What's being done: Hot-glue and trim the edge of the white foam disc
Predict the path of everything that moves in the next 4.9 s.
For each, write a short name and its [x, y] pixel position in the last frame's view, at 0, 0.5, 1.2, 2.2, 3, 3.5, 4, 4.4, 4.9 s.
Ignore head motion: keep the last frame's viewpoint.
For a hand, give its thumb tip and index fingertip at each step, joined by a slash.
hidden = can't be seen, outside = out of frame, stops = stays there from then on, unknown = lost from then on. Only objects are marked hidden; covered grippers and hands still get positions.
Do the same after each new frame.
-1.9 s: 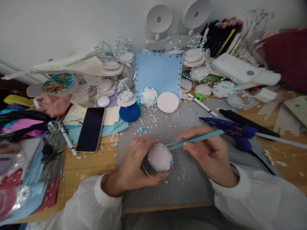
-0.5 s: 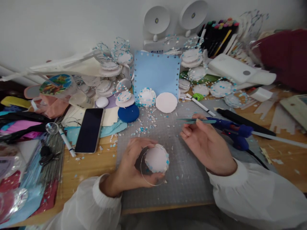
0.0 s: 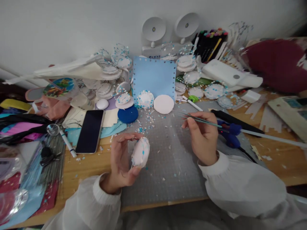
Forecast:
white foam disc with wire ring and blue decorations: [141, 153] [145, 150] [154, 155] stops
teal tweezers: [201, 121] [182, 122] [169, 125] [177, 139] [179, 135] [175, 140] stops
left hand: [141, 168]/[135, 138] [147, 163]/[140, 137] [157, 168]/[155, 143] [148, 151]/[149, 144] [147, 147]/[149, 146] [146, 146]/[148, 145] [148, 148]/[151, 149] stops
right hand: [188, 120]/[192, 117] [175, 123]/[178, 122] [162, 124]/[163, 125] [170, 140]/[178, 140] [172, 138]/[180, 136] [170, 142]/[177, 140] [168, 144]/[176, 140] [169, 141]/[176, 139] [168, 142]/[175, 138]

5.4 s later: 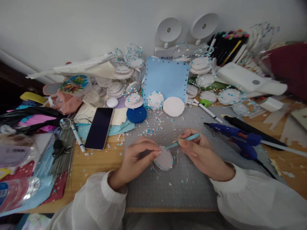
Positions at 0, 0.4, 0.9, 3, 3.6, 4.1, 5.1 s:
teal tweezers: [182, 141] [182, 142] [185, 142] [220, 152] [202, 227] [151, 217] [149, 171]
blue hot glue gun: [236, 135] [236, 135] [236, 135] [236, 135] [236, 135] [236, 135] [202, 139]
left hand: [159, 152]/[162, 152] [158, 151]/[161, 152] [158, 149]/[160, 151] [226, 225]/[231, 225] [194, 215]/outside [150, 194]/[153, 222] [157, 157]/[150, 176]
right hand: [179, 140]/[186, 139] [179, 143]/[183, 140] [179, 145]/[185, 141] [206, 153]/[220, 155] outside [240, 151]/[248, 144] [194, 144]/[201, 148]

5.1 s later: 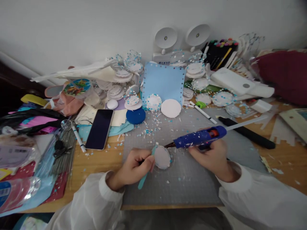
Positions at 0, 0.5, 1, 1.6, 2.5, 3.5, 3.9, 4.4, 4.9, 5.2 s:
teal tweezers: [148, 168] [149, 168] [149, 169] [150, 169] [149, 169] [149, 170] [152, 169] [165, 164] [208, 131] [209, 133]
blue hot glue gun: [198, 138] [197, 140] [195, 140] [196, 140] [196, 140] [231, 130] stops
left hand: [156, 155]/[149, 173] [157, 159]/[147, 176] [157, 161]/[146, 176] [158, 161]/[146, 176] [158, 160]/[147, 177] [155, 158]/[152, 176] [152, 153]/[155, 170] [152, 150]/[151, 168] [166, 171]/[166, 142] [168, 176]/[167, 145]
right hand: [190, 143]/[197, 147] [189, 143]/[195, 145] [187, 143]/[192, 142] [187, 144]/[192, 142] [188, 143]/[192, 141] [233, 153]/[245, 151] [179, 168]/[171, 162] [168, 165]/[161, 164] [198, 132]/[207, 132] [201, 133]/[209, 134]

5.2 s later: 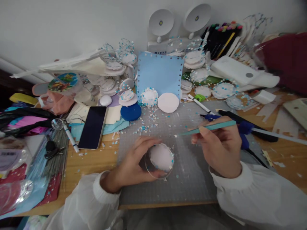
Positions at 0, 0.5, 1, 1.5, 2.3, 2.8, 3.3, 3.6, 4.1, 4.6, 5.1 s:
white foam disc with wire ring and blue decorations: [161, 158] [160, 159] [160, 161] [160, 162] [161, 164] stops
teal tweezers: [207, 128] [200, 139] [198, 141] [195, 140] [188, 139] [188, 139] [186, 140] [188, 138] [187, 140] stops
left hand: [164, 175]/[163, 143] [164, 179]/[160, 148] [165, 183]/[162, 149] [164, 183]/[162, 150] [165, 191]/[162, 152] [165, 189]/[162, 152] stops
right hand: [199, 129]/[208, 130] [192, 140]/[201, 139] [190, 142]/[197, 142] [188, 141]/[195, 140] [183, 138]/[190, 139] [183, 138]/[189, 139] [181, 137]/[187, 139] [184, 135]/[190, 138] [183, 139]/[189, 139] stops

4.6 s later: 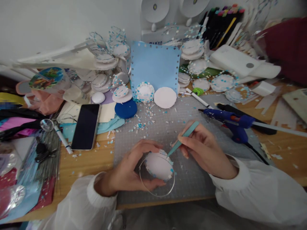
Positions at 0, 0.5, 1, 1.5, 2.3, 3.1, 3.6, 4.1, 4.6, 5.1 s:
teal tweezers: [183, 138] [184, 138] [184, 138] [191, 124] [184, 127] [172, 143] [171, 147] [191, 124] [188, 122] [184, 123]
left hand: [162, 189]/[160, 153] [162, 188]/[159, 153] [162, 187]/[159, 152] [162, 178]/[158, 149] [163, 195]/[164, 144] [149, 151]/[148, 152] [146, 149]/[145, 152] [130, 135]/[131, 143] [126, 130]/[121, 147] [124, 129]/[123, 126]
right hand: [179, 136]/[187, 138] [180, 136]/[187, 137] [180, 135]/[187, 138] [189, 124]/[192, 122] [185, 129]/[185, 124] [171, 147]/[172, 142] [170, 152]/[173, 147] [186, 129]/[189, 127] [187, 122]/[190, 123] [181, 122]/[186, 125]

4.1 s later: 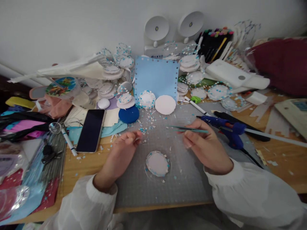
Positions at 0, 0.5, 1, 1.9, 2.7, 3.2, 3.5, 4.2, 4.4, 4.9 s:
teal tweezers: [189, 130] [186, 127] [182, 128] [180, 131] [164, 133] [169, 131] [164, 133] [169, 134] [169, 136] [168, 137]
left hand: [134, 139]/[134, 146] [130, 134]/[125, 149] [128, 133]/[127, 130] [120, 132]/[125, 148] [128, 136]/[130, 150] [127, 136]/[130, 148] [128, 136]/[130, 148] [134, 137]/[139, 142] [142, 144]/[146, 142] [146, 147]/[148, 145]
right hand: [184, 134]/[187, 132] [186, 127]/[189, 128] [180, 127]/[185, 130] [172, 133]/[178, 131] [159, 134]/[160, 134] [163, 133]/[165, 133] [159, 136]/[161, 134] [166, 134]/[171, 134] [166, 136]/[172, 135] [164, 138]/[171, 137]

